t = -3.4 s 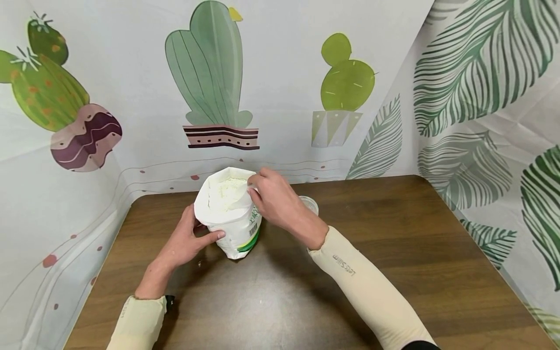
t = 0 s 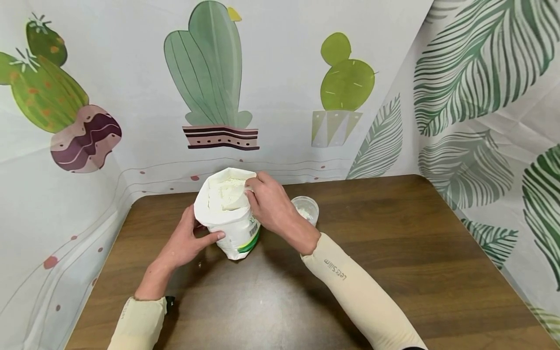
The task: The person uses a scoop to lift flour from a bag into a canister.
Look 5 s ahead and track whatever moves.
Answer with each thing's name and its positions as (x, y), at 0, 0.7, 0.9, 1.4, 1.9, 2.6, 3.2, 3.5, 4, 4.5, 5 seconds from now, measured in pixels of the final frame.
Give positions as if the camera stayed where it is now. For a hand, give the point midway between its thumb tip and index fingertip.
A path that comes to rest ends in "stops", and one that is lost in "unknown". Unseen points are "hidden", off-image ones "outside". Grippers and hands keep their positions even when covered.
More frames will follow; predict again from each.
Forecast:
translucent plastic scoop: (237, 194) (241, 194) (242, 193) (246, 191) (250, 191) (258, 189) (269, 188) (276, 189) (287, 189) (300, 191) (311, 193)
right hand: (248, 191) (251, 188) (252, 188) (257, 186) (261, 186) (271, 187) (284, 187) (291, 187) (304, 187) (316, 190) (328, 193)

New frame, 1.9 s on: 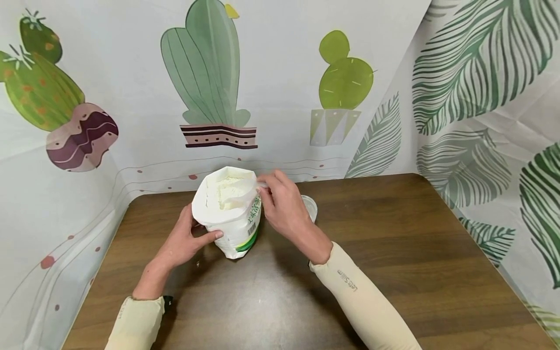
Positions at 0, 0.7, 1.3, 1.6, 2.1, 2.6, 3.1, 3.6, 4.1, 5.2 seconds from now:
translucent plastic scoop: (248, 190) (256, 188) (268, 187) (274, 188) (286, 188) (298, 190) (309, 192) (318, 195) (324, 196) (325, 200)
right hand: (259, 185) (269, 187) (282, 186) (289, 186) (303, 186) (315, 189) (326, 192) (336, 194) (342, 196) (340, 198)

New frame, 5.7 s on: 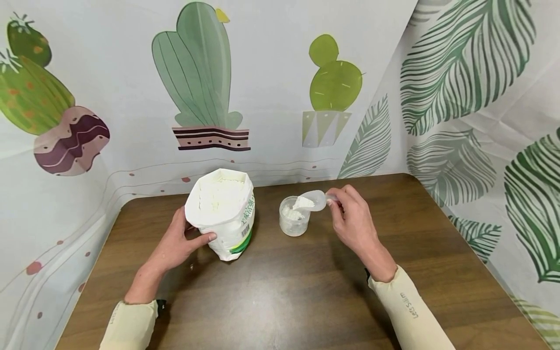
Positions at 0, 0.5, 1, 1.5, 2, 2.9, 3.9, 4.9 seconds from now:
translucent plastic scoop: (316, 200) (313, 202) (311, 203) (308, 204) (306, 205) (308, 203) (310, 200) (293, 190)
right hand: (330, 198) (326, 198) (322, 200) (318, 201) (316, 201) (320, 201) (325, 196) (308, 186)

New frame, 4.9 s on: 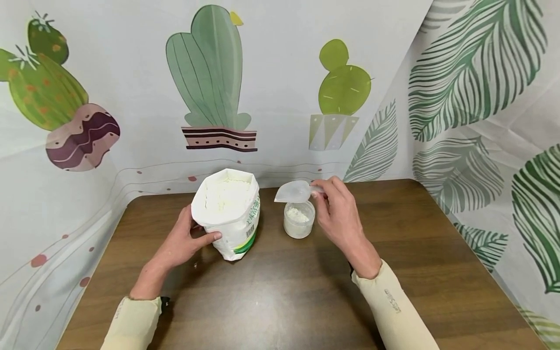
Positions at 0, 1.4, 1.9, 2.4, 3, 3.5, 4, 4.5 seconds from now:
translucent plastic scoop: (299, 192) (273, 177) (265, 175) (259, 174) (252, 176) (248, 179) (245, 183) (243, 186)
right hand: (314, 188) (285, 172) (274, 168) (267, 168) (258, 168) (255, 170) (253, 173) (251, 175)

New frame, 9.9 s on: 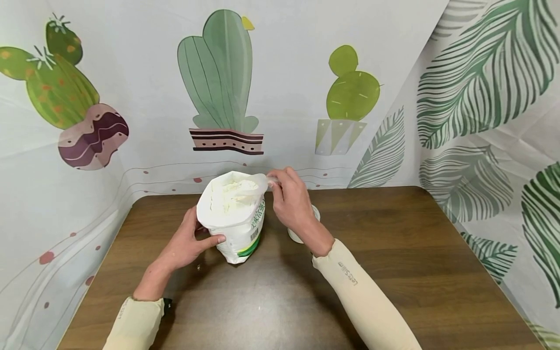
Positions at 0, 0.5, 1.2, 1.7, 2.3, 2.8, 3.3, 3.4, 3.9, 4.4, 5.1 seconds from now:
translucent plastic scoop: (259, 185) (262, 185) (273, 185) (285, 187) (299, 189) (311, 192) (324, 193) (326, 194) (331, 196) (334, 200) (329, 204)
right hand: (270, 179) (274, 181) (288, 182) (301, 185) (317, 188) (331, 191) (344, 192) (346, 193) (351, 195) (353, 196) (346, 201)

